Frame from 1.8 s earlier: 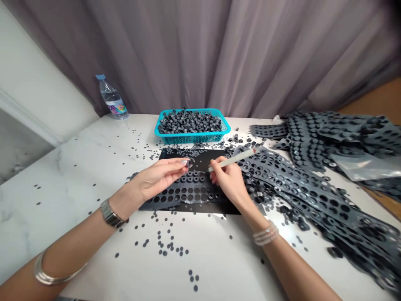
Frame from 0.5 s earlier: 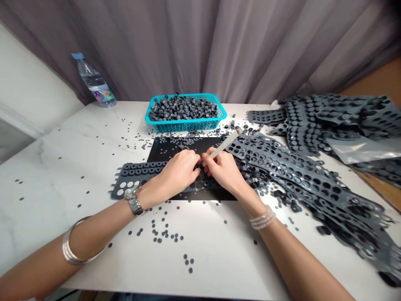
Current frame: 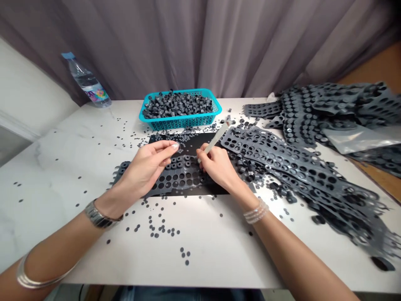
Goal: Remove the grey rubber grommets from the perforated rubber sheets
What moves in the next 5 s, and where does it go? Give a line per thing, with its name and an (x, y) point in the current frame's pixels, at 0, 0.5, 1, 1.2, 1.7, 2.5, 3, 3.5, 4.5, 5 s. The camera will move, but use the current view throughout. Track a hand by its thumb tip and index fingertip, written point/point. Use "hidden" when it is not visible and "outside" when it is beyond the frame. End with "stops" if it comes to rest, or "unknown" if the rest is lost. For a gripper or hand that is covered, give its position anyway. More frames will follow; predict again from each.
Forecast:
white stick tool: (216, 139) (232, 135) (218, 141) (215, 143) (209, 145) (231, 138) (218, 139) (215, 141) (229, 137) (218, 139)
handful of grey rubber grommets: (180, 147) (179, 159) (169, 163) (170, 162) (173, 160) (176, 155) (168, 158) (171, 158) (175, 156) (169, 155)
left hand: (180, 148)/(179, 149) (180, 153)/(180, 155) (177, 152)/(183, 151) (181, 159)/(192, 161) (189, 165)/(192, 170) (177, 154)/(177, 153) (171, 145)/(171, 152) (192, 157)/(191, 161) (176, 149)/(183, 145) (171, 150)/(176, 141)
right hand: (199, 150)/(202, 161) (207, 141)/(208, 152) (197, 148)/(199, 159) (194, 151)/(197, 162) (192, 154)/(196, 163) (204, 142)/(204, 153) (197, 147)/(197, 156) (195, 148)/(197, 159) (204, 139)/(203, 150) (195, 144)/(196, 154)

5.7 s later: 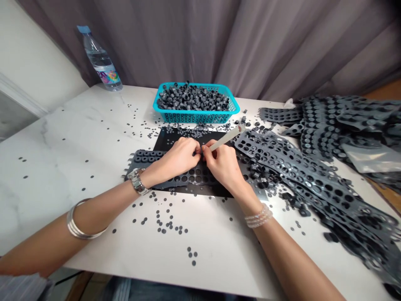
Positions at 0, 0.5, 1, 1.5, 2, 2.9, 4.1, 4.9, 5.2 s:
white stick tool: (224, 140) (245, 136) (241, 140) (238, 140) (230, 141) (245, 140) (221, 143) (237, 140) (232, 139)
left hand: (199, 155)/(201, 161) (183, 139)/(182, 138) (181, 138)/(188, 138) (186, 138)/(193, 140) (201, 161)/(204, 158) (186, 142)/(190, 139) (197, 159)/(199, 166) (183, 142)/(193, 136) (188, 138)/(185, 143)
right hand: (204, 147)/(204, 157) (216, 138)/(213, 149) (214, 142)/(212, 153) (211, 144)/(211, 154) (209, 149)/(207, 158) (218, 142)/(213, 153) (202, 151)/(202, 161) (211, 142)/(208, 153) (208, 142)/(208, 150)

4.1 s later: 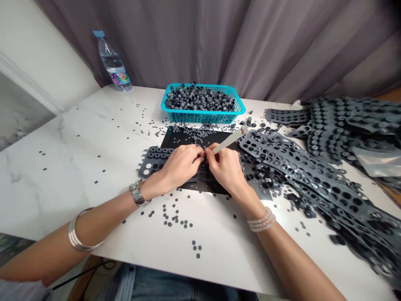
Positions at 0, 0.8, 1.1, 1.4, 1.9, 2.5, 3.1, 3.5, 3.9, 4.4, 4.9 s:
white stick tool: (226, 142) (243, 140) (238, 138) (233, 139) (229, 138) (253, 139) (251, 139) (249, 138) (247, 139) (249, 139) (306, 144)
handful of grey rubber grommets: hidden (189, 147) (182, 149) (184, 148) (186, 145) (188, 143) (186, 83) hidden hidden hidden hidden
left hand: (203, 158)/(204, 164) (190, 140)/(199, 135) (195, 137)/(192, 141) (199, 144)/(205, 145) (203, 144)/(203, 144) (195, 138)/(198, 136) (198, 58)/(194, 60) (186, 74)/(188, 64) (192, 128)/(201, 126) (203, 131)/(203, 136) (182, 122)/(187, 123)
right hand: (207, 150)/(207, 159) (216, 141)/(214, 152) (213, 141)/(214, 149) (211, 143)/(210, 151) (209, 144)/(207, 151) (225, 136)/(221, 146) (227, 135)/(222, 146) (225, 136)/(221, 148) (222, 137)/(218, 148) (225, 135)/(221, 146) (269, 123)/(257, 128)

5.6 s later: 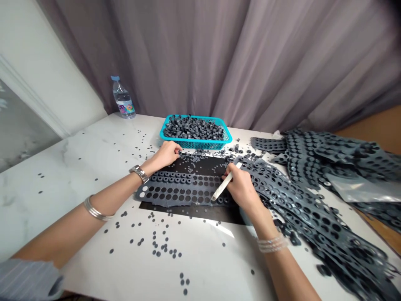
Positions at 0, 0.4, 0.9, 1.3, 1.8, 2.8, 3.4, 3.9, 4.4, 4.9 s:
white stick tool: (226, 182) (247, 173) (250, 171) (270, 169) (225, 170) (212, 169) (226, 160) (215, 165) (211, 162) (217, 166)
left hand: (177, 154)/(183, 151) (175, 153)/(180, 151) (195, 153)/(201, 154) (186, 165)/(188, 161) (186, 178)/(189, 177) (183, 168)/(183, 168) (172, 167)/(180, 161) (190, 174)/(194, 175) (189, 168)/(189, 168) (176, 161)/(175, 157)
right hand: (227, 177)/(228, 176) (251, 171)/(248, 169) (251, 163)/(251, 167) (254, 153)/(242, 155) (202, 168)/(198, 176) (197, 176)/(196, 182) (206, 159)/(205, 164) (199, 167)/(198, 176) stops

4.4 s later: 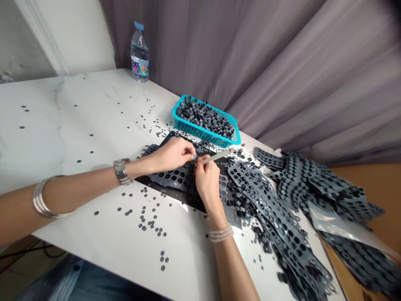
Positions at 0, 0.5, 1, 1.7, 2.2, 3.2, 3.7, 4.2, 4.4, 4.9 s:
white stick tool: (217, 156) (222, 163) (215, 161) (212, 161) (222, 162) (214, 158) (223, 163) (229, 166) (229, 166) (211, 183)
handful of grey rubber grommets: (180, 148) (180, 147) (177, 158) (175, 150) (173, 145) (174, 142) (174, 140) (176, 146) (177, 147) (176, 159)
left hand: (194, 155)/(194, 156) (183, 144)/(183, 140) (184, 154)/(189, 153) (185, 167)/(187, 172) (179, 141)/(179, 138) (186, 161)/(188, 163) (179, 135)/(177, 134) (179, 140)/(181, 136) (180, 141)/(183, 138) (190, 147)/(186, 148)
right hand: (201, 157)/(197, 166) (204, 157)/(200, 164) (196, 158)/(193, 167) (194, 159)/(191, 169) (202, 157)/(197, 164) (196, 156)/(191, 163) (203, 155)/(197, 161) (208, 157)/(202, 163) (208, 157)/(202, 163) (200, 154)/(195, 158)

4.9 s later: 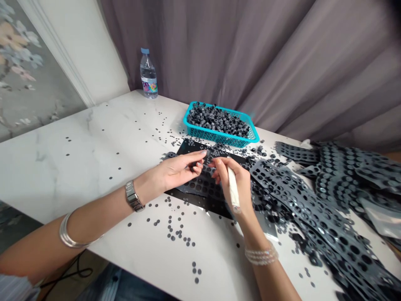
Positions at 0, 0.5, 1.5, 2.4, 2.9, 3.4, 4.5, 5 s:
white stick tool: (233, 187) (241, 186) (240, 190) (235, 197) (239, 190) (257, 185) (264, 178) (261, 179)
handful of grey rubber grommets: (194, 166) (200, 170) (198, 168) (200, 172) (202, 173) (186, 148) hidden hidden
left hand: (206, 153)/(202, 154) (210, 160)/(210, 159) (207, 160)/(209, 157) (208, 155)/(210, 159) (197, 150)/(215, 160) (189, 138)/(195, 136) (204, 96)/(208, 89) (168, 145)/(173, 145)
right hand: (218, 159)/(212, 163) (217, 161)/(212, 167) (220, 162)/(217, 162) (210, 172)/(206, 163) (218, 166)/(214, 163) (239, 159)/(232, 158) (248, 155)/(237, 157) (240, 157)/(238, 158)

